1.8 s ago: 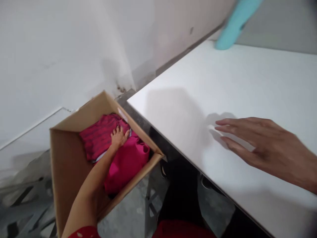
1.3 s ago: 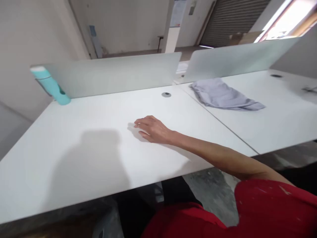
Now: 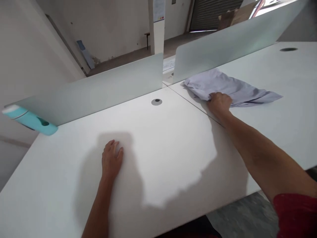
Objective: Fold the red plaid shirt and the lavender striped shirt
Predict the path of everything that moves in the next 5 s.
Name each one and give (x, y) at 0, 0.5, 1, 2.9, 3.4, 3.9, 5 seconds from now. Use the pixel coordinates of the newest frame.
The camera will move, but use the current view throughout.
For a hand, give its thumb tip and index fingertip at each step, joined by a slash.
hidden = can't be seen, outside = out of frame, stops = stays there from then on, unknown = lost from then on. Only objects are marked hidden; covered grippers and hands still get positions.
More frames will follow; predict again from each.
lavender striped shirt: (227, 89) (179, 116) (139, 152) (156, 138) (159, 139) (164, 138) (129, 137)
left hand: (120, 148)/(120, 143) (120, 146)/(118, 140) (110, 150)/(105, 142) (117, 151)/(119, 146) (62, 162)/(63, 158) (129, 154)/(124, 148) (101, 148)/(104, 144)
right hand: (211, 98)/(211, 98) (182, 136)/(173, 129) (133, 201)/(126, 192) (177, 117)/(177, 118) (192, 113)/(195, 110) (195, 110)/(194, 109) (166, 122)/(166, 116)

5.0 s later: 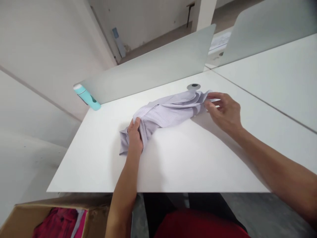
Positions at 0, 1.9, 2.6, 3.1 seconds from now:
lavender striped shirt: (162, 114) (191, 154) (190, 149) (164, 143)
left hand: (141, 116)/(141, 116) (152, 122)/(150, 114) (151, 129)/(156, 126) unknown
right hand: (206, 103)/(206, 97) (180, 131)/(178, 127) (200, 101)/(207, 110) (217, 95)/(223, 103)

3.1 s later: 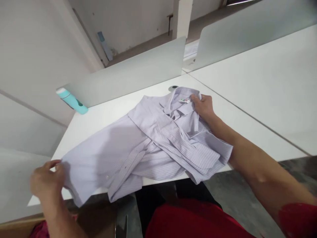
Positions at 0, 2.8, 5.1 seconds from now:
lavender striped shirt: (151, 142) (142, 147) hidden

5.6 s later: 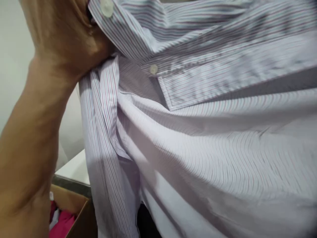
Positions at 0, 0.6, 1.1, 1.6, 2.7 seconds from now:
lavender striped shirt: hidden (201, 181) (202, 184) (205, 189) (223, 191)

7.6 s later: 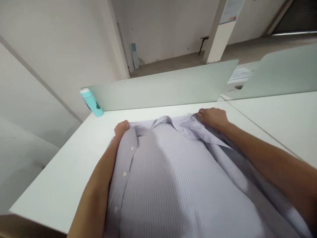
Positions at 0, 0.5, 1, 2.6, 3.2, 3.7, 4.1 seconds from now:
lavender striped shirt: (176, 178) (172, 161) (171, 154) (179, 185) (169, 192) (174, 177) (164, 177)
left hand: (126, 121)/(128, 124) (130, 116)/(131, 117) (131, 114)/(131, 114) (100, 223)/(103, 209) (69, 198)/(69, 205) (122, 199)/(131, 202) (76, 214)/(70, 201)
right hand: (199, 111)/(201, 114) (189, 109)/(193, 112) (189, 107)/(191, 108) unknown

